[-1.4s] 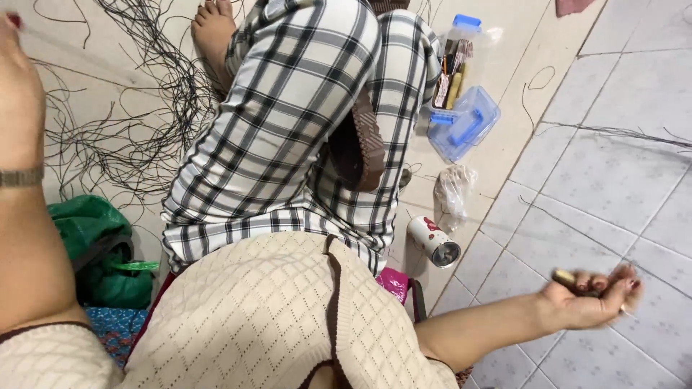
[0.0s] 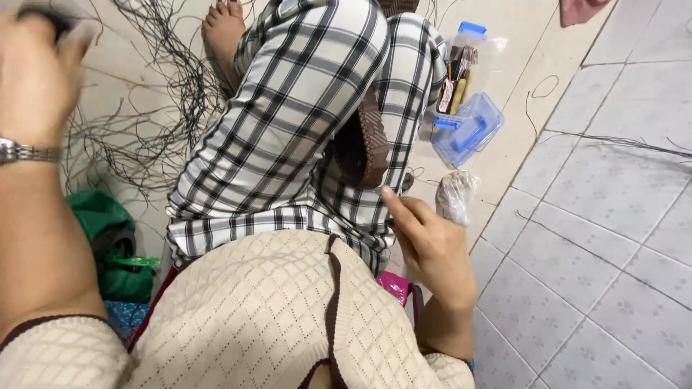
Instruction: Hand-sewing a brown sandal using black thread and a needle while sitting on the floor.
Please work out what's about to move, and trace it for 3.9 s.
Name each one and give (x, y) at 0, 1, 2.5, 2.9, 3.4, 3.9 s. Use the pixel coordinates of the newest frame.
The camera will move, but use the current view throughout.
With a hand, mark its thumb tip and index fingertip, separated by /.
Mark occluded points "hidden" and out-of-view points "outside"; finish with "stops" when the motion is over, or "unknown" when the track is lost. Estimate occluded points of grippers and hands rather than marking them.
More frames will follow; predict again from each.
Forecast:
wooden-handled sewing awl: (404, 216) (402, 216) (399, 219) (405, 238) (406, 222) (604, 289)
black sewing thread: (351, 175) hidden (357, 194) (362, 212) (359, 202) (375, 183)
left hand: (86, 51)/(64, 62) (359, 177)/(357, 155) (332, 201)/(345, 186) (345, 185)/(355, 165) (329, 194)/(329, 190) (88, 32)/(71, 7)
right hand: (394, 218)/(384, 188) (402, 220)/(386, 189) (407, 228)/(384, 203) (375, 233)/(379, 230) (385, 218)/(378, 212) (633, 273)/(662, 275)

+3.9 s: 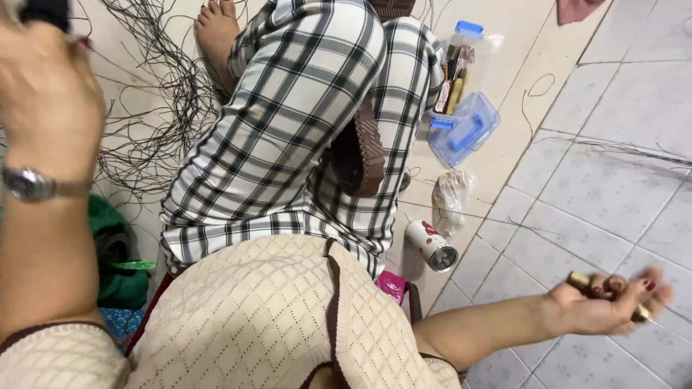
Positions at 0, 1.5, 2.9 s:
wooden-handled sewing awl: (608, 296) (403, 208) (385, 218)
black sewing thread: (378, 191) hidden (364, 208)
left hand: (88, 39)/(70, 14) (296, 135)/(244, 97) (335, 228)/(350, 215)
right hand: (637, 280)/(667, 283) (395, 213)/(376, 183) (387, 214)/(381, 204)

